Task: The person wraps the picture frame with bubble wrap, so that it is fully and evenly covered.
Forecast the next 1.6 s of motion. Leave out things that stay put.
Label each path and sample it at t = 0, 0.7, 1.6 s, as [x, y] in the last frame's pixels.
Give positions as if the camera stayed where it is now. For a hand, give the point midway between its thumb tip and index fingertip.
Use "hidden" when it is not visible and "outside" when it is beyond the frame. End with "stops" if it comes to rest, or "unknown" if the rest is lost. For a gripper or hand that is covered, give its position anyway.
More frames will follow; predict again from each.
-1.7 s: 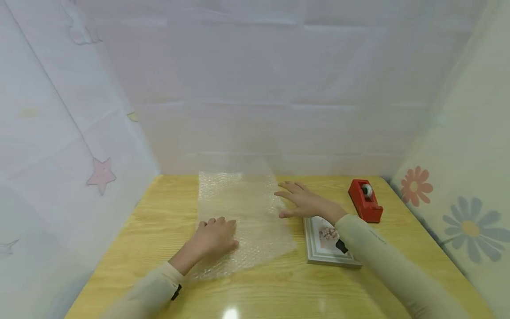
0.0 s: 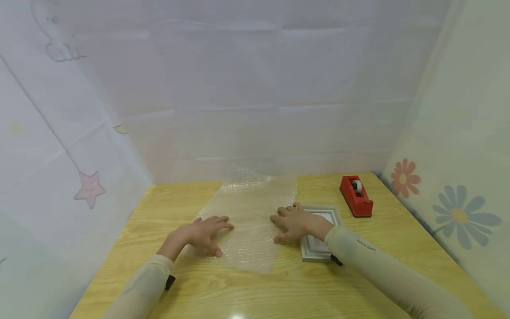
left hand: [221, 240] [221, 233] [233, 219]
right hand: [266, 228] [265, 224] [276, 215]

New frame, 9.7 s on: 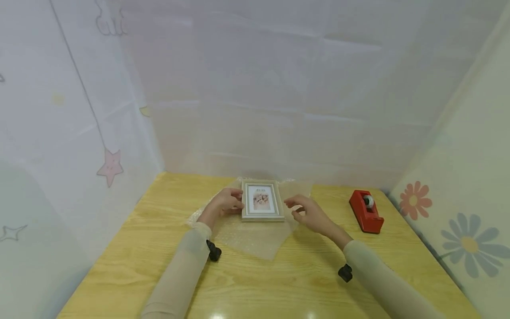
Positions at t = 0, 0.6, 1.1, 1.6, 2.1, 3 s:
clear bubble wrap sheet: [257, 214] [257, 214] [257, 215] [257, 211] [257, 208] [258, 204]
left hand: [237, 199] [237, 197] [238, 198] [238, 198] [240, 192] [247, 174]
right hand: [281, 208] [268, 236] [263, 234] [262, 226] [265, 216] [264, 202]

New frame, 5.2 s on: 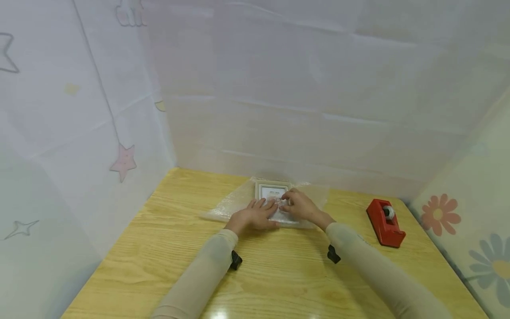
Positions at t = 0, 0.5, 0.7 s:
right hand: [274, 204] [272, 182] [272, 176]

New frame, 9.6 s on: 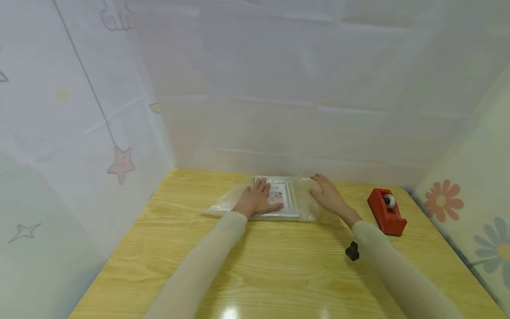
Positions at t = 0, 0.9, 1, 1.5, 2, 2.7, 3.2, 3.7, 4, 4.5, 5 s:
right hand: [303, 183] [310, 190] [308, 190] [311, 186] [308, 181] [304, 176] [294, 174] [279, 175] [275, 176] [271, 180] [268, 184]

